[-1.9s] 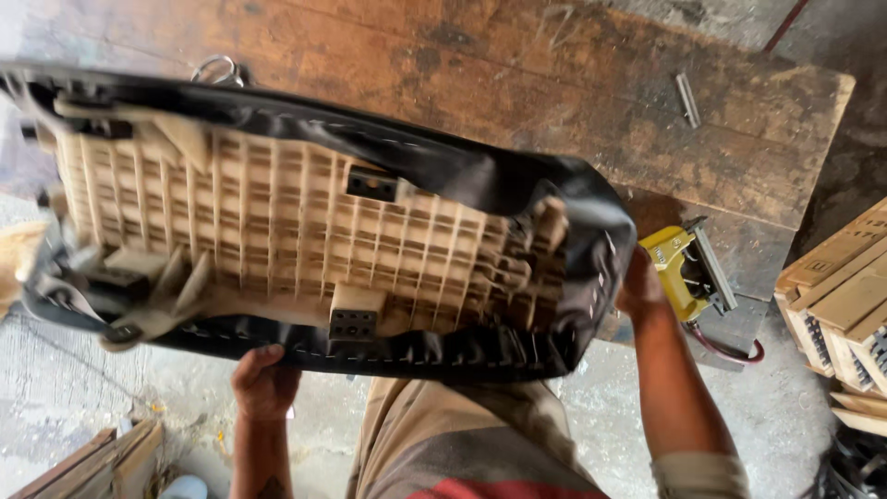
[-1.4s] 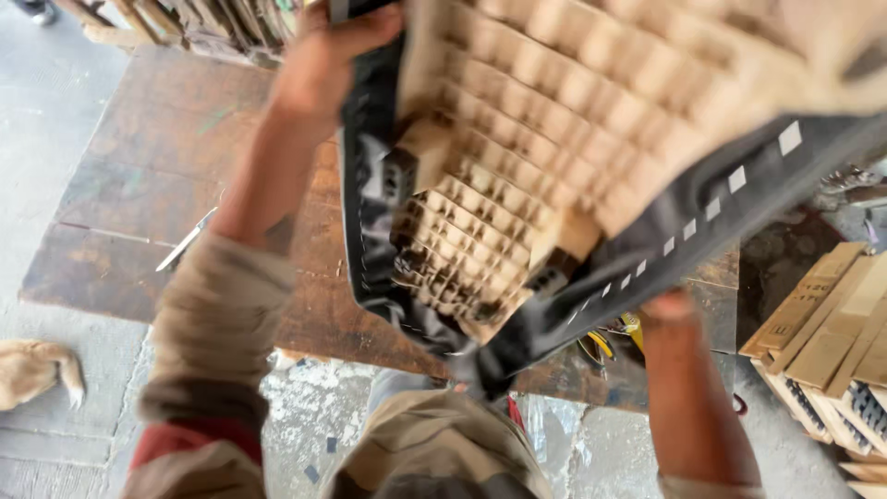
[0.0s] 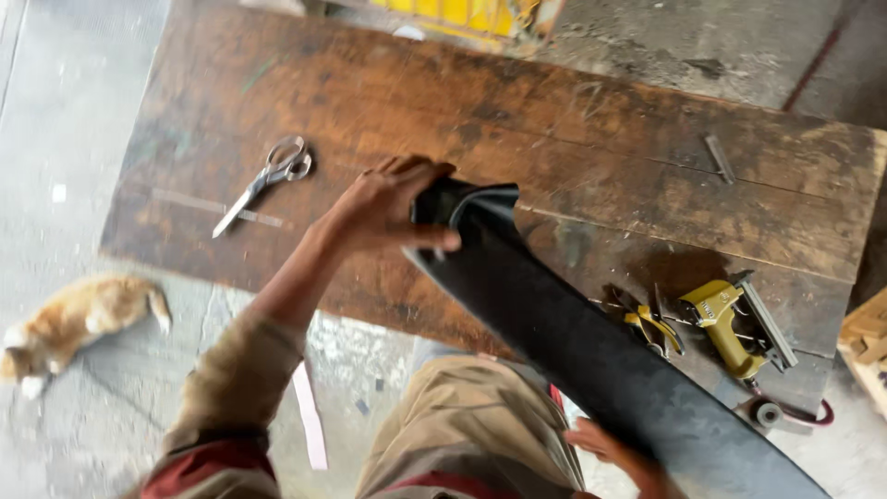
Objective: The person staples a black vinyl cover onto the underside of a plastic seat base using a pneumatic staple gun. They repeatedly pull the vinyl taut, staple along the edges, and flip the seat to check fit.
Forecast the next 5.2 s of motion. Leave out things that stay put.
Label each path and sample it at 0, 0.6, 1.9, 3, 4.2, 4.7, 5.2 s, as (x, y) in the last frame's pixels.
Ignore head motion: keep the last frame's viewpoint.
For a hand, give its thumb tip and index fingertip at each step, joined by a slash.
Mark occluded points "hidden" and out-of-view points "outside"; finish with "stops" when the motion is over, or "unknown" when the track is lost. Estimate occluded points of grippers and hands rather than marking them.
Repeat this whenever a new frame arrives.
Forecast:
seat with black vinyl cover and plastic base: (610, 367) (538, 355) (488, 370) (516, 408) (536, 355) (518, 349) (482, 350)
left hand: (464, 252)/(466, 173) (420, 292)/(383, 207) (384, 297)/(389, 269) (370, 292)/(369, 267) (404, 248)/(404, 218) (389, 284)/(382, 268) (384, 285)/(377, 265)
right hand: (570, 469)/(627, 398) (654, 458)/(699, 376) (422, 291)/(453, 279) (387, 293)/(402, 278) (455, 265)/(463, 278) (470, 255)/(464, 238) (396, 263)/(402, 253)

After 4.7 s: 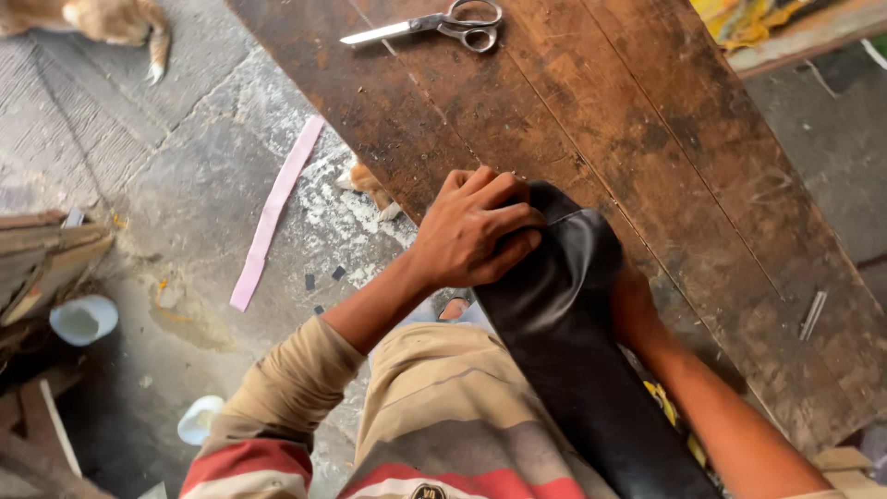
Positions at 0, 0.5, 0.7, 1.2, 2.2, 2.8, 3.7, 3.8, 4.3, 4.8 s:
seat with black vinyl cover and plastic base: (589, 374) (579, 364) (573, 363) (584, 359) (583, 346) (593, 371) (661, 317) (686, 233) (652, 214) (623, 214)
left hand: (535, 244)/(539, 224) (528, 242)/(533, 217) (527, 242)/(531, 208) (542, 230)/(553, 200) (548, 252)/(548, 222) (534, 244)/(528, 226) (421, 343)/(411, 315) (470, 357)/(456, 324) (533, 352)/(529, 332) (515, 345)/(523, 325)
right hand: (571, 250)/(575, 229) (541, 224)/(554, 218) (551, 212)/(562, 213) (579, 197)/(586, 205) (450, 175)/(456, 147) (663, 363)/(663, 317) unknown

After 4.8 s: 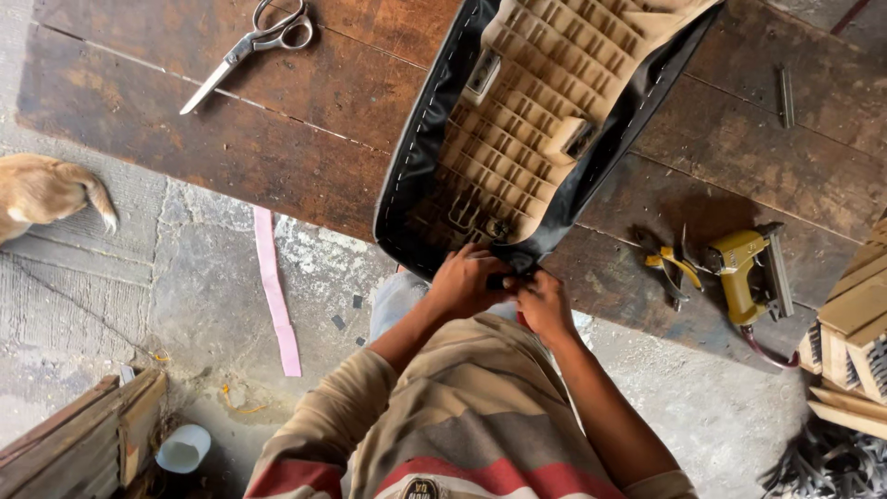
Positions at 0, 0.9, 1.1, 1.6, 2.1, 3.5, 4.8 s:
seat with black vinyl cover and plastic base: (541, 111) (520, 135) (514, 131) (523, 123) (537, 143) (550, 147) (541, 108)
yellow pneumatic staple gun: (746, 270) (746, 270) (746, 270) (746, 261) (684, 363) (684, 344) (734, 287)
left hand: (508, 289)/(505, 267) (498, 268)/(502, 249) (493, 268)/(494, 249) (497, 267)/(495, 248) (508, 272)/(510, 258) (522, 271)/(526, 248) (544, 238)/(527, 227)
right hand: (509, 280)/(508, 273) (606, 309)/(620, 287) (677, 297)/(723, 269) (699, 276)/(764, 233) (673, 379)/(696, 362) (667, 370)/(692, 360) (556, 226)/(553, 209)

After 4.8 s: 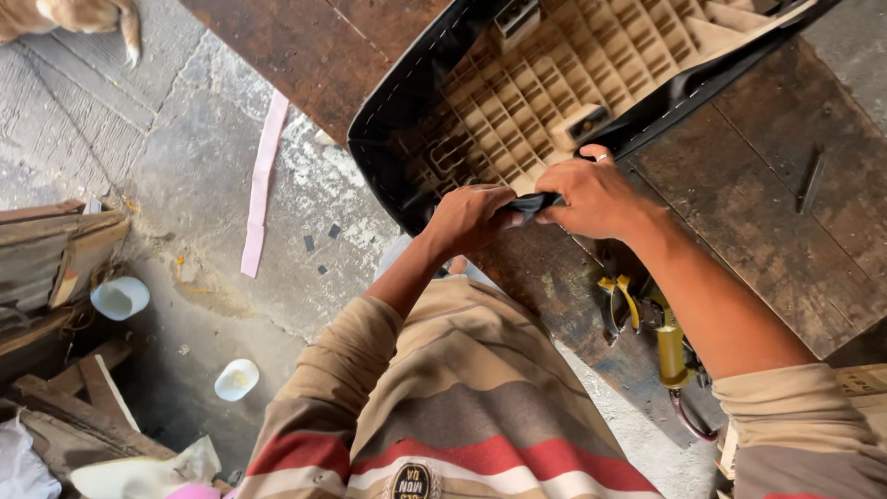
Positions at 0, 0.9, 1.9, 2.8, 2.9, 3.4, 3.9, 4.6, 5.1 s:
seat with black vinyl cover and plastic base: (568, 90) (563, 84) (507, 251) (534, 368) (534, 366) (545, 344) (542, 330) (536, 339) (544, 330)
left hand: (519, 223)/(508, 206) (514, 238)/(500, 194) (314, 206)/(356, 136) (443, 203)/(464, 182) (448, 198)/(462, 179) (442, 194)/(472, 170) (471, 174)/(474, 146) (475, 174)/(464, 187) (492, 188)/(484, 192)
right hand: (536, 217)/(540, 198) (516, 209)/(523, 183) (629, 387)/(699, 306) (477, 299)/(545, 261) (432, 243)/(491, 199) (457, 196)/(500, 191) (482, 177)/(514, 184) (480, 188)/(489, 195) (428, 183)/(521, 129)

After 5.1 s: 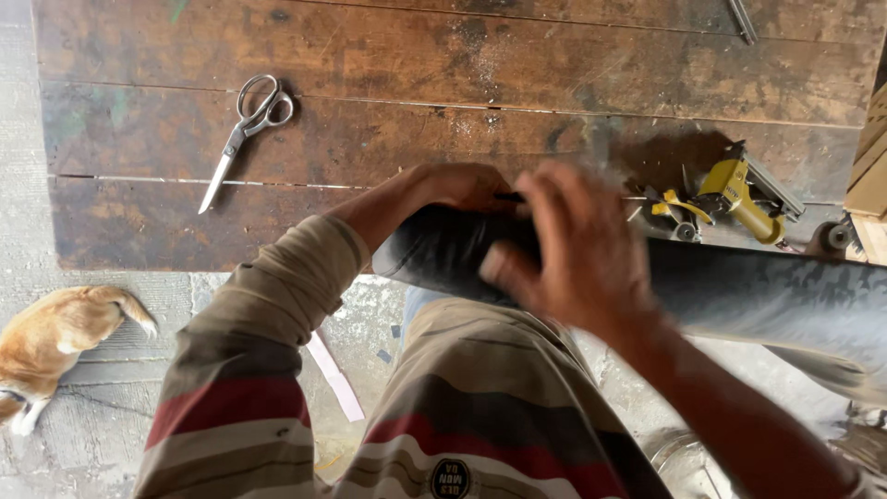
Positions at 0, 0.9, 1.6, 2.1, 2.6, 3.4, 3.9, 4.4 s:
seat with black vinyl cover and plastic base: (658, 284) (655, 276) (655, 276) (660, 265) (639, 262) (655, 254) (650, 252) (645, 261)
left hand: (530, 216)/(518, 221) (479, 208)/(478, 188) (488, 194)/(471, 201) (507, 219)/(501, 185) (525, 223)/(498, 175) (515, 182)/(487, 178) (520, 178)/(508, 173) (536, 215)/(493, 201)
right hand: (497, 253)/(537, 166) (482, 293)/(521, 188) (486, 303)/(537, 210) (497, 214)/(529, 200) (505, 187)/(497, 194) (505, 285)/(537, 173) (503, 285)/(549, 183) (501, 262)/(551, 214)

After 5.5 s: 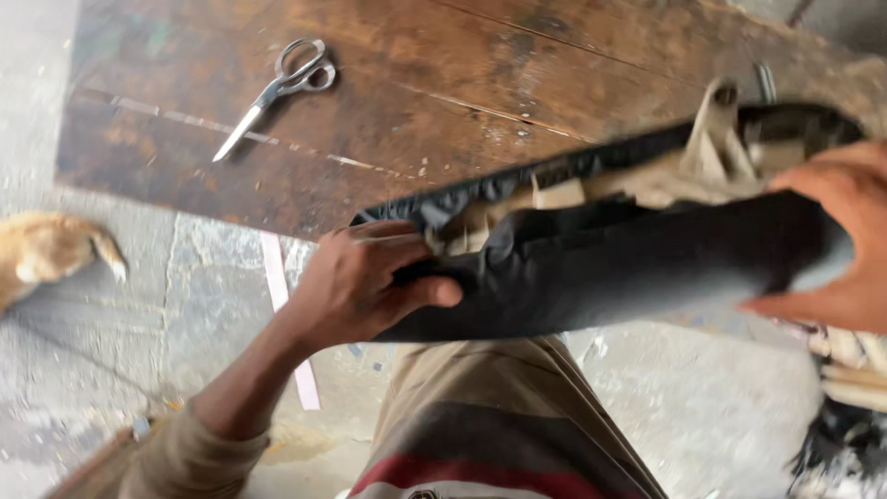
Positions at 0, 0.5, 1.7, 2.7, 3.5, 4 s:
seat with black vinyl cover and plastic base: (610, 236) (585, 154) (568, 185) (566, 175) (592, 188) (607, 189)
yellow pneumatic staple gun: (734, 243) (734, 243) (734, 243) (734, 243) (683, 324) (586, 271)
left hand: (456, 301)/(428, 273) (571, 287)/(537, 269) (540, 283)/(530, 257) (519, 271)/(512, 266) (528, 282)/(532, 276) (554, 278)/(567, 274)
right hand: (753, 299)/(787, 201) (678, 168)/(710, 146) (541, 283)/(541, 284) (684, 302)/(716, 272) (690, 363)/(698, 326) (597, 319)/(623, 321)

